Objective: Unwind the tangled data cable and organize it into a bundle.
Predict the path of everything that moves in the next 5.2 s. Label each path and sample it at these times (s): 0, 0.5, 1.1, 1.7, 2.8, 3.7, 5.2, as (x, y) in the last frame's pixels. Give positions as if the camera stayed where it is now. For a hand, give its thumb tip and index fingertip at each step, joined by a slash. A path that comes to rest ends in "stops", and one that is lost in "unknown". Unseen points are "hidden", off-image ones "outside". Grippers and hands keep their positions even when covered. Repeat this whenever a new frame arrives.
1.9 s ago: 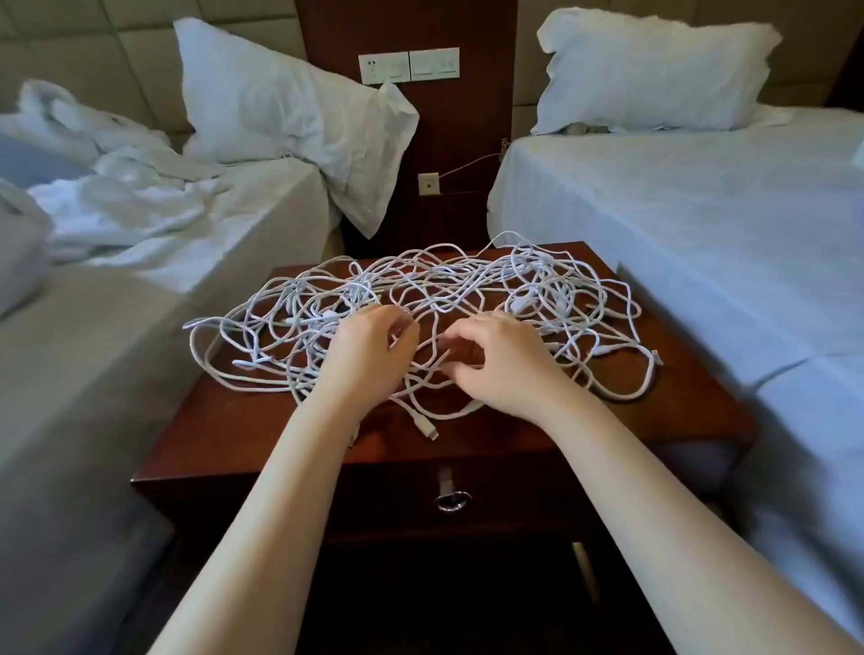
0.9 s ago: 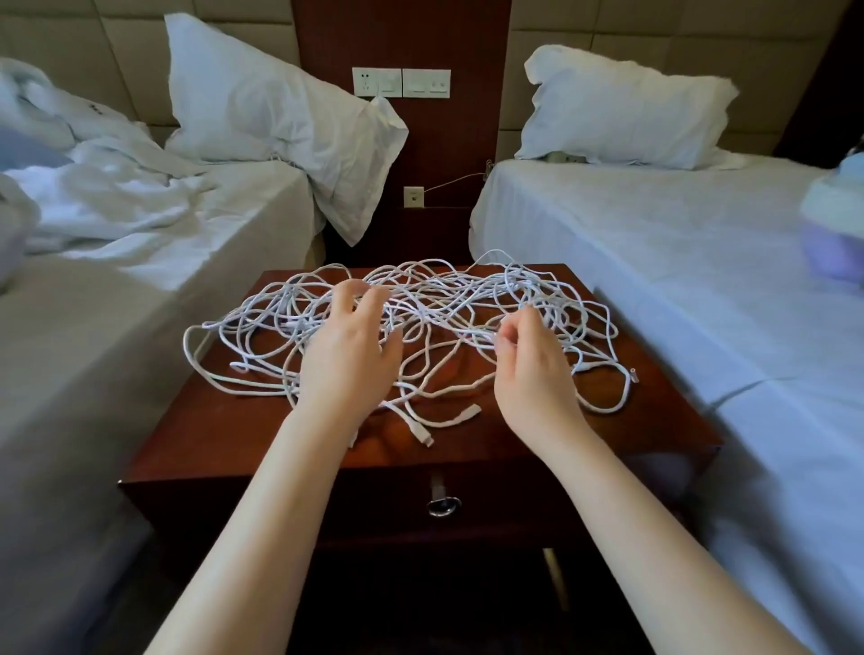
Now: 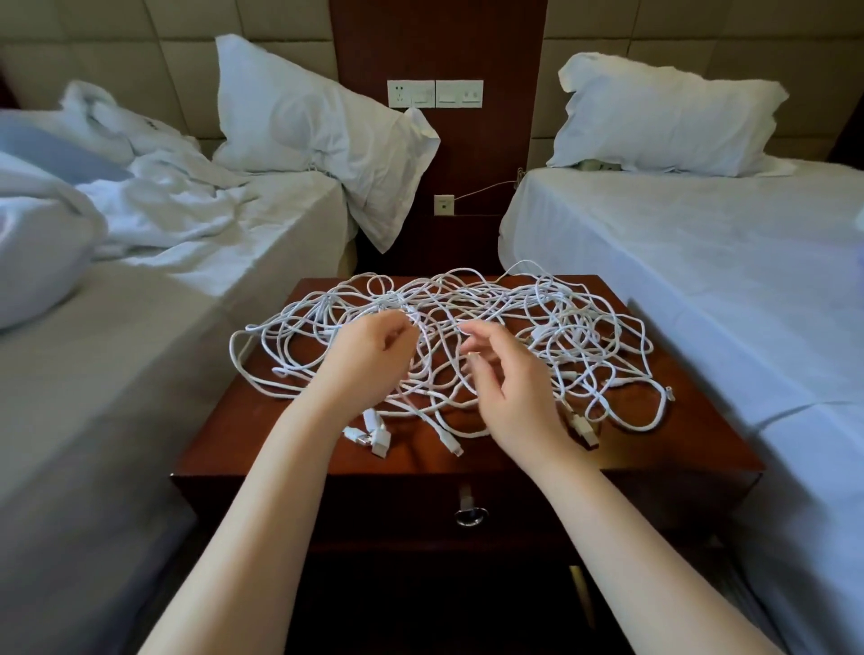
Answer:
white data cable: hidden (363, 334) (407, 302) (461, 292) (404, 291) (462, 289) (457, 317)
left hand: (411, 322)/(406, 352) (350, 314)/(353, 334) (399, 289)/(407, 302) (437, 285)/(450, 303) (422, 265)/(430, 277) (451, 284)/(453, 324) (473, 310)/(461, 343)
right hand: (472, 352)/(456, 324) (404, 342)/(402, 357) (410, 308)/(415, 299) (475, 271)/(462, 275) (405, 334)/(395, 352) (477, 264)/(470, 269) (478, 261)/(467, 272)

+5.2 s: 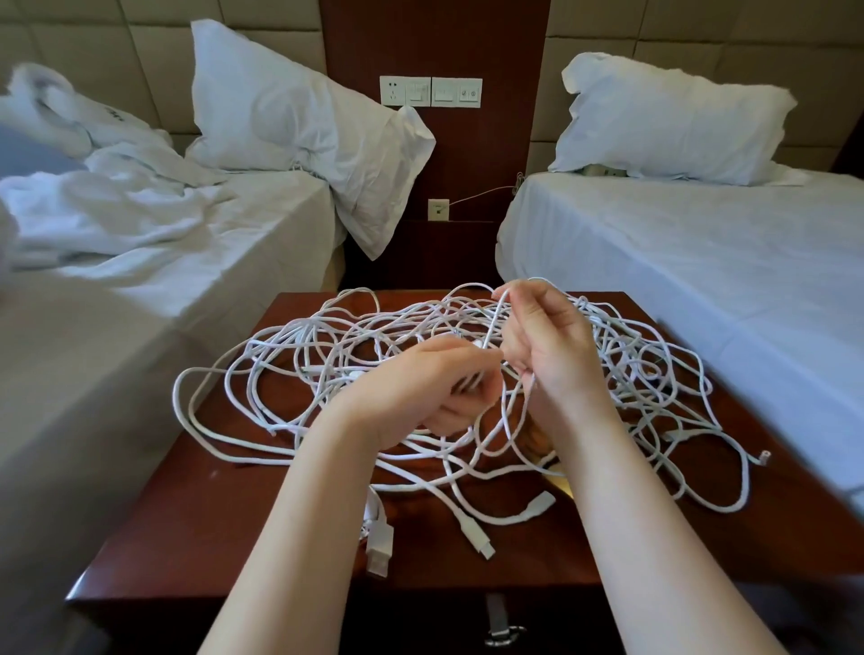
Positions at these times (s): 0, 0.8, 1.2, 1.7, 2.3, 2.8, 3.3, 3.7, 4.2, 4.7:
white data cable: (482, 358) (364, 313) (393, 319) (475, 355) (458, 348) (346, 308) (395, 345) (439, 359) (438, 345) (365, 300)
left hand: (504, 349)/(489, 396) (351, 274)/(388, 299) (392, 287)/(404, 326) (496, 329)/(481, 384) (476, 316)/(495, 368) (340, 266)/(349, 286) (405, 317)/(422, 342) (469, 320)/(445, 388) (465, 334)/(457, 379) (363, 260)/(375, 281)
right hand: (509, 282)/(494, 297) (421, 368)/(421, 385) (484, 302)/(474, 322) (507, 280)/(499, 296) (450, 339)/(443, 357) (407, 380)/(425, 401) (463, 315)/(461, 325) (471, 304)/(473, 308) (457, 340)/(442, 354) (414, 381)/(418, 396)

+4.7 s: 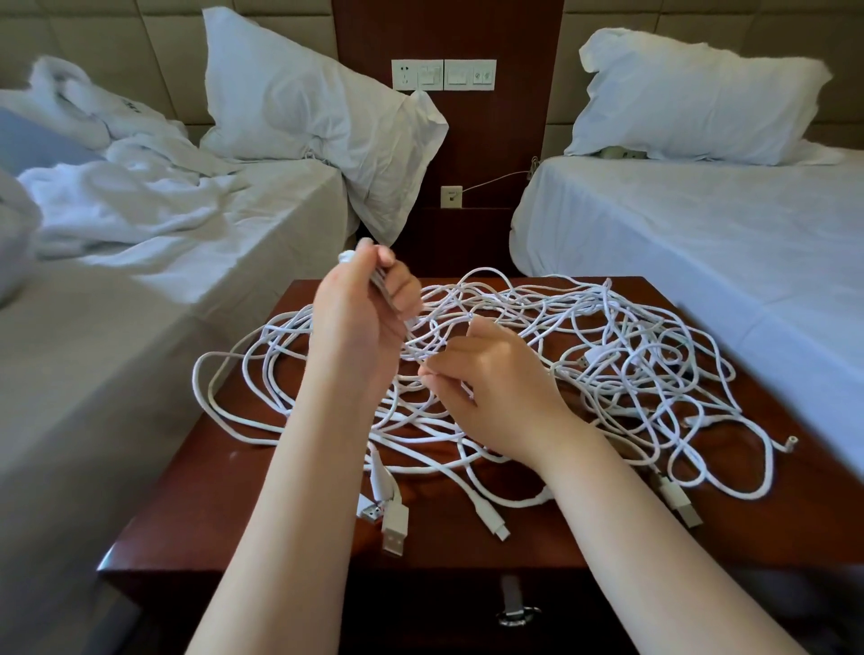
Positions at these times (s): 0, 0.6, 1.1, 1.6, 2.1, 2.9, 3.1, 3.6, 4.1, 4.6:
white data cable: (378, 284) (392, 301) (438, 326) (439, 329) (448, 369) (369, 290) (339, 280) (414, 301) (450, 369) (423, 303)
left hand: (376, 244)/(388, 264) (384, 253)/(419, 283) (436, 262)/(446, 354) (440, 258)/(432, 361) (477, 355)/(450, 391) (357, 243)/(387, 261) (342, 257)/(395, 289) (426, 282)/(430, 333) (491, 352)/(453, 393) (431, 250)/(444, 286)
right hand: (428, 366)/(432, 381) (469, 308)/(466, 313) (471, 310)/(464, 293) (475, 301)/(451, 302) (480, 304)/(459, 298) (430, 365)/(424, 362) (446, 346)/(466, 359) (494, 302)/(478, 296) (481, 309)/(458, 295) (439, 352)/(454, 389)

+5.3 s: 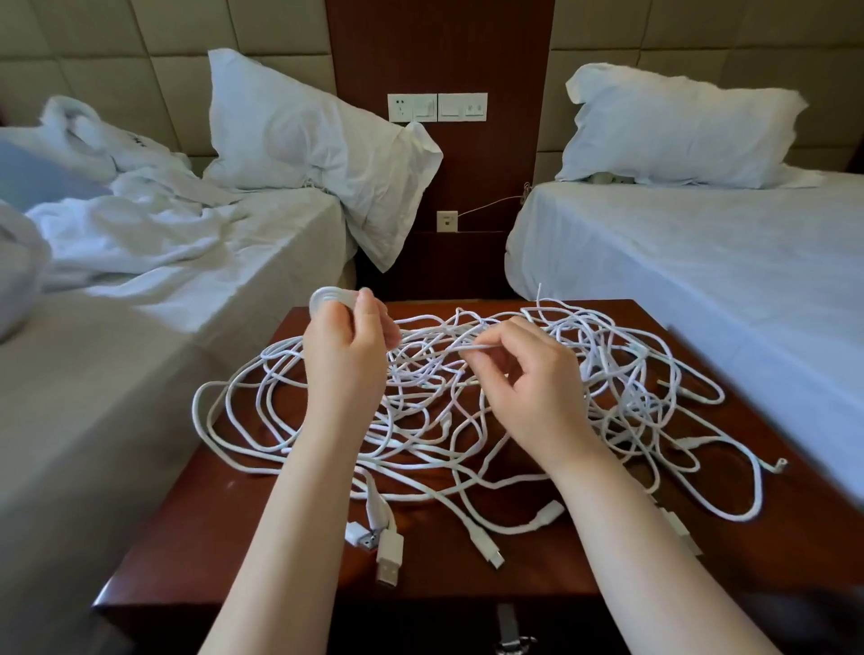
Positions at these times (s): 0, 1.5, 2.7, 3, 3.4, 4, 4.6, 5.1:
white data cable: (344, 305) (395, 318) (449, 374) (442, 395) (387, 328) (356, 326) (400, 355) (412, 345)
left hand: (359, 291)/(393, 335) (410, 306)/(407, 330) (469, 310)/(462, 403) (477, 368)/(445, 416) (406, 298)/(388, 349) (369, 299)/(365, 351) (422, 319)/(407, 379) (415, 305)/(414, 336)
right hand: (468, 343)/(471, 355) (439, 370)/(441, 406) (473, 332)/(467, 349) (487, 326)/(473, 356) (473, 339)/(469, 375) (490, 347)/(485, 381) (458, 349)/(454, 340) (445, 392)/(422, 431)

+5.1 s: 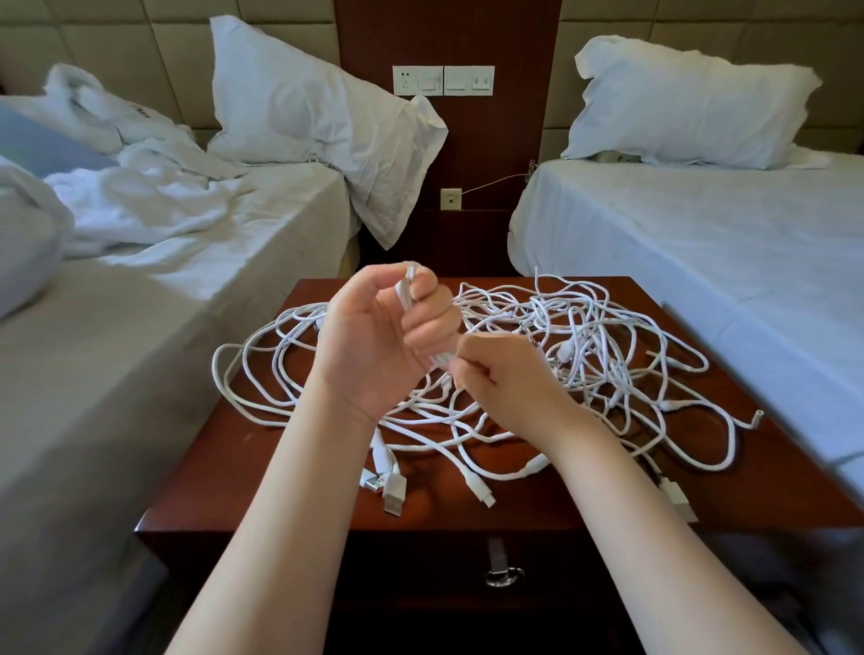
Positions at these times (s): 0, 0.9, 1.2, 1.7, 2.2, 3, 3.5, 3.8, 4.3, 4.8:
white data cable: (416, 308) (462, 345) (466, 367) (354, 285) (381, 294) (422, 304) (379, 289) (394, 294) (431, 332) (455, 346)
left hand: (419, 269)/(418, 297) (475, 300)/(473, 369) (497, 344)/(465, 384) (362, 264)/(357, 301) (383, 267)/(382, 313) (424, 265)/(439, 287) (400, 288)/(420, 318) (416, 291)/(443, 320) (461, 305)/(437, 351) (472, 310)/(458, 366)
right hand: (446, 355)/(425, 387) (493, 305)/(491, 312) (488, 310)/(483, 319) (492, 322)/(488, 347) (485, 350)/(473, 341) (443, 365)/(456, 393) (504, 302)/(500, 311) (510, 304)/(506, 320) (488, 288)/(460, 267) (470, 312)/(454, 325)

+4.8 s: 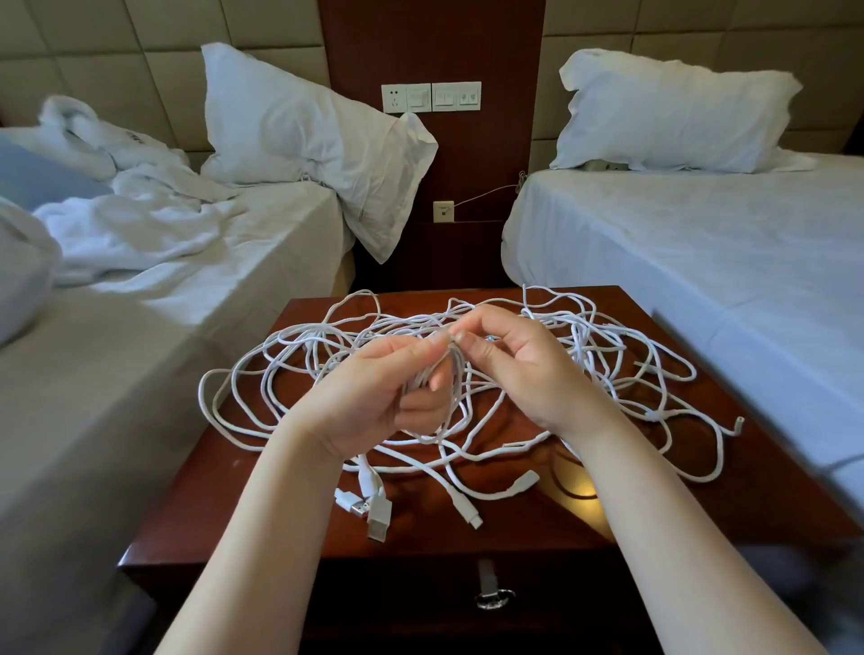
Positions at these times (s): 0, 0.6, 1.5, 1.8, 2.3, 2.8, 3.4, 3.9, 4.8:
white data cable: (435, 367) (431, 383) (454, 330) (437, 326) (429, 343) (404, 328) (412, 329) (488, 355) (470, 346)
left hand: (449, 331)/(437, 388) (413, 287)/(423, 342) (420, 281)/(435, 338) (402, 287)/(413, 339) (399, 299)/(394, 346) (351, 286)/(371, 338) (355, 283)/(389, 336) (462, 307)/(461, 362) (444, 317)/(447, 340)
right hand: (450, 332)/(435, 345) (422, 351)/(438, 373) (471, 295)/(469, 338) (463, 294)/(455, 344) (473, 285)/(473, 326) (408, 377)/(420, 408) (425, 377)/(440, 405) (485, 355)/(464, 334) (487, 299)/(480, 331)

